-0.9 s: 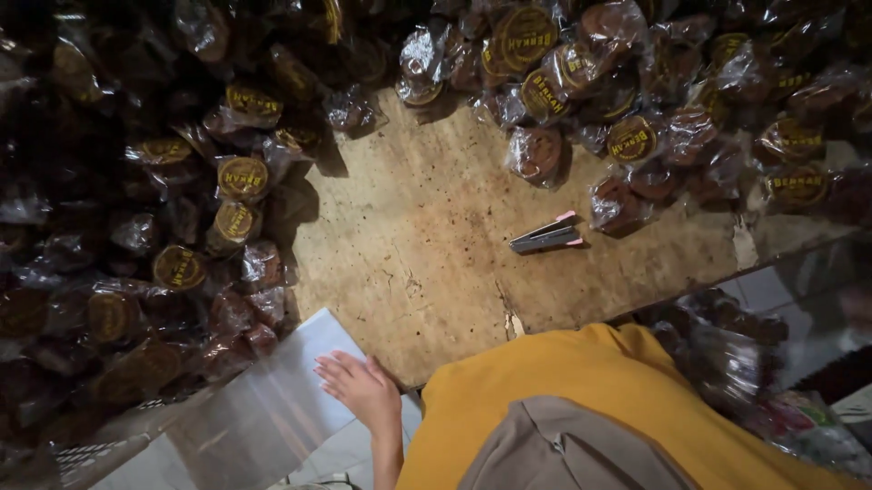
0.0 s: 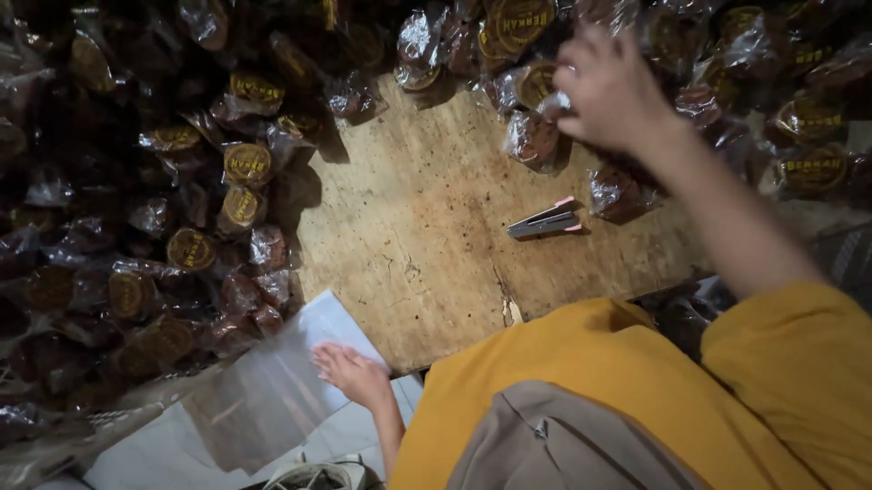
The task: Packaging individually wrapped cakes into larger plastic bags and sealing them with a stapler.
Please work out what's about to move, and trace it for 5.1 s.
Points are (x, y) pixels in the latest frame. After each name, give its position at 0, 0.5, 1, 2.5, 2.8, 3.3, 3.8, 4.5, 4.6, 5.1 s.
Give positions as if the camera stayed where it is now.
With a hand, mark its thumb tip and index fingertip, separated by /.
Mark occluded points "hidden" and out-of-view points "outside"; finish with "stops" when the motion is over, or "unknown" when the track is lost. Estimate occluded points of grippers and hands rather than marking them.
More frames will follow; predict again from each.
black and pink stapler: (545, 220) (588, 221) (589, 260) stops
clear plastic bag: (279, 385) (284, 377) (284, 244) (388, 232) (401, 159) (395, 162) (387, 164) (392, 156) (388, 155) (388, 163)
wrapped cake with yellow label: (565, 88) (529, 233) (537, 132) (484, 232) (458, 203) (421, 214) (410, 217) stops
wrapped brown cake: (531, 139) (531, 139) (531, 139) (479, 257) hidden hidden hidden hidden hidden hidden
wrapped cake with yellow label: (537, 86) (537, 86) (537, 86) (537, 86) (537, 86) (537, 86) (537, 86) (477, 117) (470, 128) (465, 159)
left hand: (345, 350)/(320, 346) (243, 383)/(253, 409) (385, 253)/(368, 245) (449, 261)/(440, 234) (483, 254)/(500, 227) (451, 272)/(420, 228) (444, 245)/(409, 217) (461, 233)/(417, 191) (465, 244)/(411, 202) (444, 276)/(428, 237)
right hand: (569, 116)/(569, 91) (516, 239)/(522, 218) (529, 140)/(553, 124) (481, 223)/(464, 231) (461, 210)/(451, 194) (422, 221)/(441, 201) (518, 132)/(509, 86) (469, 132)/(487, 107) (479, 140)/(486, 118) (458, 165)/(483, 131)

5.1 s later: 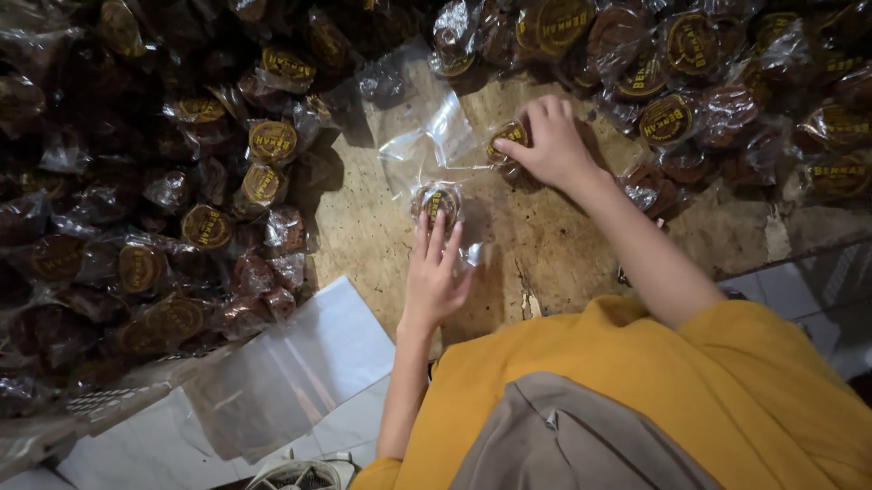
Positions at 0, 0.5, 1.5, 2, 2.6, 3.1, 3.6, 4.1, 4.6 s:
clear plastic bag: (422, 147) (431, 166) (426, 172) (424, 170) (402, 171) (396, 165) (403, 166) stops
wrapped cake with yellow label: (437, 206) (440, 204) (441, 197) (441, 194) (432, 194) (424, 188) stops
wrapped cake with yellow label: (511, 144) (574, 161) (501, 184) (484, 175) (458, 160) (445, 154) (446, 147) (444, 151) (452, 154)
wrapped cake with yellow label: (560, 22) (560, 22) (560, 22) (560, 22) (560, 22) (560, 22) (560, 75) (557, 117) (520, 189)
left hand: (471, 265)/(462, 223) (486, 233)/(482, 200) (501, 212)/(481, 166) (519, 216)/(486, 159) (492, 194)/(472, 152) (499, 200)/(472, 151) (494, 216)/(537, 164) (465, 213)/(475, 170) (483, 217)/(488, 172)
right hand: (494, 154)/(521, 121) (548, 187)/(560, 154) (498, 197)/(532, 171) (493, 173)/(506, 173) (485, 199)/(490, 192) (478, 201)/(484, 202) (541, 92)/(581, 78) (574, 142)/(529, 107) (523, 179)/(509, 180)

